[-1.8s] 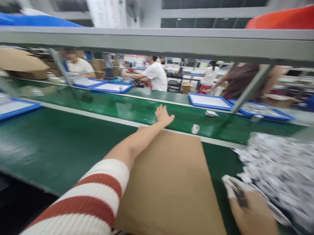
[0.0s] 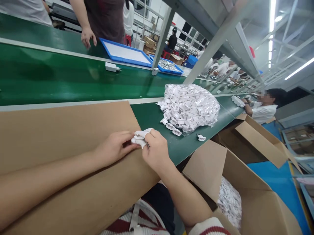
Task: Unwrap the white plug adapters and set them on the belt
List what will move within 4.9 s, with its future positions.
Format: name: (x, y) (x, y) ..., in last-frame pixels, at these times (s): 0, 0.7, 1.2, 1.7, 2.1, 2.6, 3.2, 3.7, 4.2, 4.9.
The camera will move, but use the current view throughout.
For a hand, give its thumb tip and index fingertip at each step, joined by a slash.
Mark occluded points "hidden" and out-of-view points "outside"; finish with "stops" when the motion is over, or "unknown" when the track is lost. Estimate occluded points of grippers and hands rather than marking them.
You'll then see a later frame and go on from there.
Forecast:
white adapter body: (138, 140) (94, 109) (25, 60) (25, 60) (25, 60) hidden hidden hidden hidden hidden
white pronged plug cap: (140, 136) (95, 104) (15, 46) (15, 46) (15, 46) hidden hidden hidden hidden hidden
handful of white plug caps: hidden hidden (177, 113) (177, 104) (171, 108) (163, 116) (161, 125) stops
right hand: (145, 143)/(136, 137) (161, 137)/(159, 133) (173, 116)/(173, 112) (177, 95)/(184, 92) (171, 106)/(176, 101) (167, 118)/(169, 113) (152, 104)/(151, 100) (179, 131)/(179, 122) (173, 142)/(175, 137) (165, 146)/(161, 145)

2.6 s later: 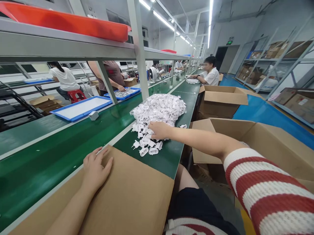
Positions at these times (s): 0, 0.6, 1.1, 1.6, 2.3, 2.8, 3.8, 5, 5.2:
handful of white plug caps: (147, 136) (150, 143) stops
white pronged plug cap: hidden hidden hidden hidden (128, 155) (123, 227) (122, 227) outside outside
white pronged plug cap: hidden hidden hidden (155, 154) (155, 156) (141, 205) (141, 213) (141, 215) (141, 216)
left hand: (111, 156)/(109, 149) (111, 158)/(111, 152) (113, 158)/(113, 152) (121, 158)/(117, 151) (131, 159)/(128, 152) outside/(127, 212) outside/(120, 215) outside outside
right hand: (152, 135)/(150, 129) (133, 133)/(131, 130) (165, 139)/(161, 132) (170, 149)/(169, 143) (164, 157)/(161, 159) (149, 205)/(142, 202) (149, 214)/(150, 212) (147, 214)/(140, 209) (147, 211)/(140, 209)

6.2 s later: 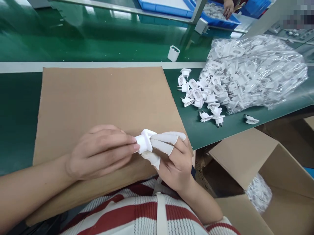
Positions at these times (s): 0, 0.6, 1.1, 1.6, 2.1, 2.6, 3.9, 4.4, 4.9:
white pronged plug cap: (144, 142) (135, 141) (151, 83) (166, 82) stops
white pronged plug cap: (151, 135) (148, 134) (147, 133) (152, 131) (181, 116) (169, 124) (161, 136) (168, 127) (158, 114)
white adapter body: (173, 54) (173, 54) (173, 54) (140, 46) (156, 106) (151, 114) (154, 114) (154, 114) (151, 115)
left hand: (126, 149)/(140, 151) (130, 137)/(142, 131) (158, 78)/(152, 82) (144, 51)/(141, 34) (160, 111)/(156, 105) (157, 119)/(155, 113) (164, 134)/(156, 131) (157, 123)/(156, 105) (156, 122)/(156, 114)
right hand: (149, 150)/(148, 144) (147, 149)/(141, 137) (152, 136)/(147, 130) (155, 137)/(152, 128) (183, 117)/(178, 114) (168, 126)/(171, 117) (161, 142)/(163, 130) (169, 130)/(170, 126) (169, 121)/(162, 106)

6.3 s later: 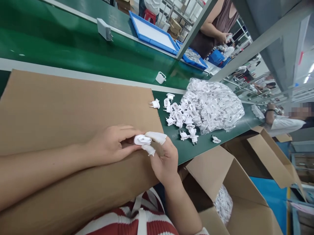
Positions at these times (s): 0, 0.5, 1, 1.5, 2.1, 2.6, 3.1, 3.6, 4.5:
white pronged plug cap: (155, 104) (155, 104) (155, 104) (155, 104) (155, 106) (156, 111) (166, 122) (148, 126) (149, 126)
white pronged plug cap: (143, 139) (150, 144) (148, 147) (149, 149) (104, 56) outside hidden hidden hidden
white adapter body: (140, 140) (143, 141) (141, 141) (143, 142) (104, 65) outside hidden hidden hidden
white adapter body: (161, 78) (161, 78) (161, 78) (161, 78) (161, 78) (161, 78) (141, 108) (149, 126) (150, 125)
left hand: (141, 145)/(146, 138) (136, 149)/(153, 136) (142, 133)/(148, 146) (139, 134)/(153, 139) (112, 80)/(104, 74) (100, 57)/(94, 25) (143, 111)/(139, 106) (152, 131)/(151, 124) (150, 134)/(153, 124)
right hand: (148, 145)/(147, 135) (153, 151)/(157, 142) (146, 152)/(152, 143) (147, 153)/(153, 145) (164, 121)/(154, 109) (162, 115)/(155, 108) (170, 125)/(167, 121) (159, 128)/(152, 121) (161, 133)/(152, 126)

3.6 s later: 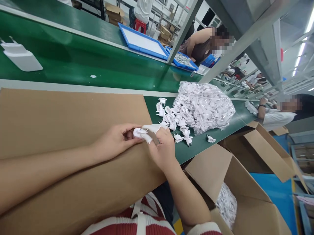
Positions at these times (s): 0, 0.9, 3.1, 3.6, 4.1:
white pronged plug cap: (140, 133) (142, 132) (72, 56) stops
white adapter body: (137, 134) (140, 132) (79, 65) stops
right hand: (151, 134)/(144, 127) (154, 138)/(145, 132) (161, 131)/(157, 128) (159, 143)/(159, 142) (163, 144)/(159, 139)

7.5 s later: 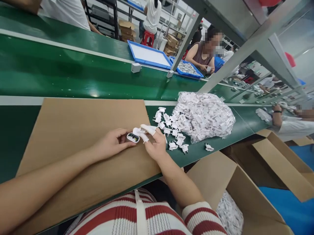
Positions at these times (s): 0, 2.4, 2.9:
right hand: (142, 135)/(140, 127) (151, 123)/(151, 119) (155, 124)/(151, 115)

